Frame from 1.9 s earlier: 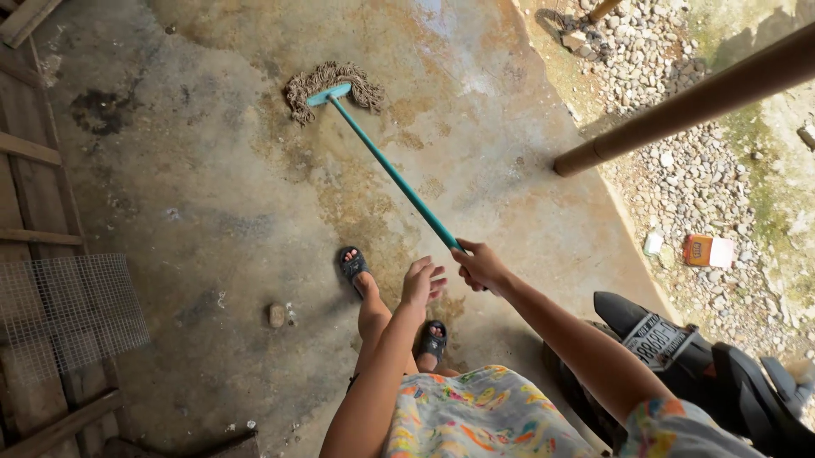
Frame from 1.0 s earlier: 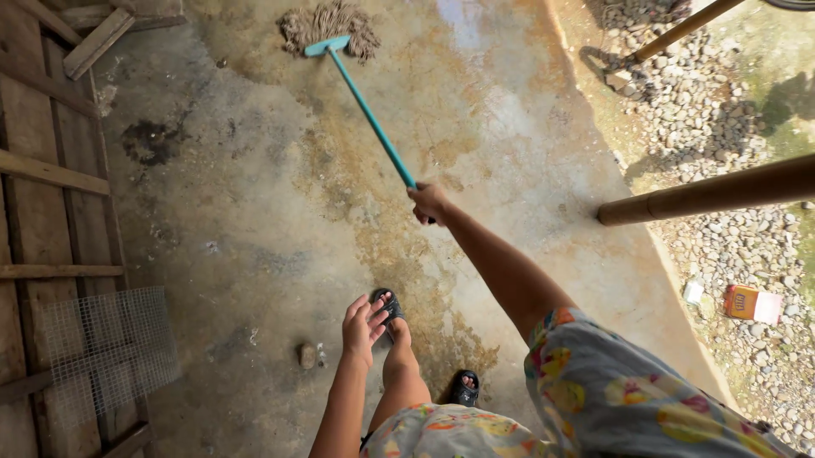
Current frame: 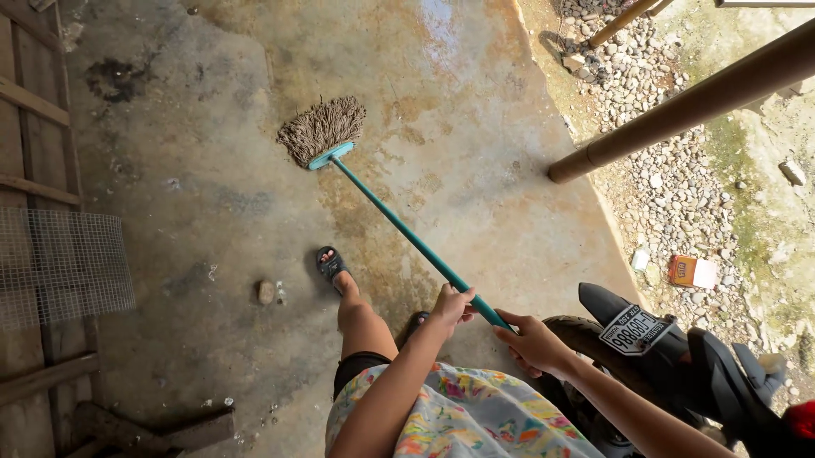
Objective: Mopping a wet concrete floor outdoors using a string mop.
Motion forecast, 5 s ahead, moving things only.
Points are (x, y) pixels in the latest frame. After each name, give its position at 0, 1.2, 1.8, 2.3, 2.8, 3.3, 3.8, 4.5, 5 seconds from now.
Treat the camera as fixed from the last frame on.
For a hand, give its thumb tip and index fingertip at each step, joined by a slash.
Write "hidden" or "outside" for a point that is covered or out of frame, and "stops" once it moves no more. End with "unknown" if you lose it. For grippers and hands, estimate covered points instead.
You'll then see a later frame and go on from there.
string mop with teal handle: (407, 234) (302, 57) (326, 154) (365, 241) (321, 192) (251, 86) (242, 85) (308, 181) (241, 83)
left hand: (472, 289)/(465, 289) (296, 294)/(295, 288) (359, 283)/(360, 274) (445, 303)/(443, 306) (389, 270)/(390, 261) (292, 302)/(296, 295) (285, 301)/(288, 294) (337, 291)/(341, 282) (302, 300)/(307, 293)
right hand: (496, 331)/(490, 311) (332, 119)/(336, 129) (373, 237)/(374, 231) (454, 348)/(448, 325) (394, 280)/(392, 268) (304, 157)/(307, 160) (299, 162)/(301, 166) (384, 266)/(387, 255) (305, 152)/(311, 151)

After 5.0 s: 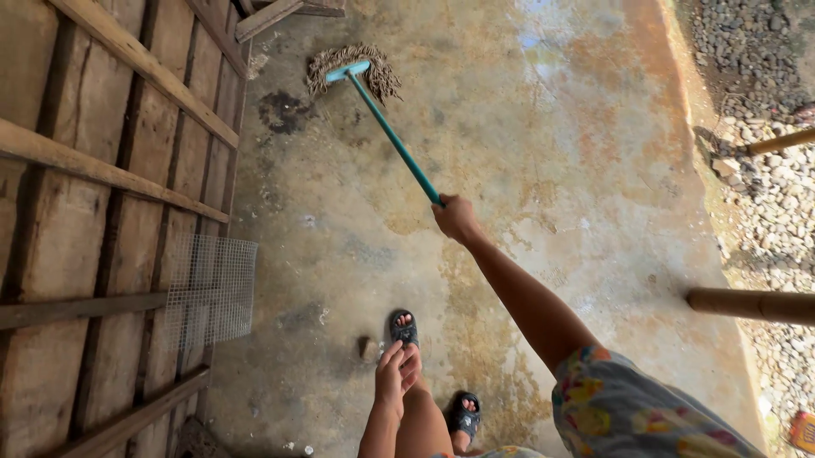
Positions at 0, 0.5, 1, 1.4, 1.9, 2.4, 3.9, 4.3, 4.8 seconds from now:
string mop with teal handle: (388, 131) (369, 104) (409, 200) (440, 267) (389, 199) (347, 96) (380, 238) (336, 180) (319, 153)
left hand: (399, 351)/(401, 342) (369, 361)/(370, 350) (366, 342)/(366, 329) (370, 360)/(372, 346) (358, 361)/(361, 350) (328, 384)/(330, 374) (423, 352)/(425, 336) (349, 368)/(353, 353) (329, 347)/(336, 333)
right hand: (434, 205)/(436, 202) (400, 173)/(403, 176) (468, 293)/(470, 278) (514, 386)/(521, 344) (445, 288)/(448, 263) (386, 170)/(389, 151) (441, 337)/(441, 308) (371, 262)/(376, 239) (337, 255)/(343, 231)

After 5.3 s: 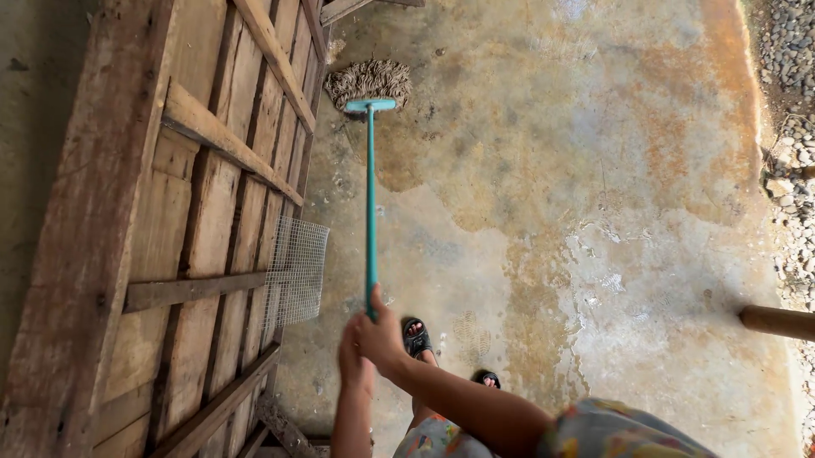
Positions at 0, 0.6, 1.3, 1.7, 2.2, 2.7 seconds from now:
string mop with teal handle: (371, 197) (354, 132) (414, 241) (401, 205) (385, 119) (404, 106)
left hand: (352, 320)/(365, 310) (312, 359)/(321, 344) (441, 348)/(435, 338) (417, 284)/(413, 281) (373, 297)/(374, 288) (396, 299)/(394, 290)
right hand: (361, 318)/(374, 286) (327, 218)/(329, 224) (436, 346)/(427, 339) (413, 285)/(406, 279) (395, 186)/(392, 184) (419, 167)/(418, 173)

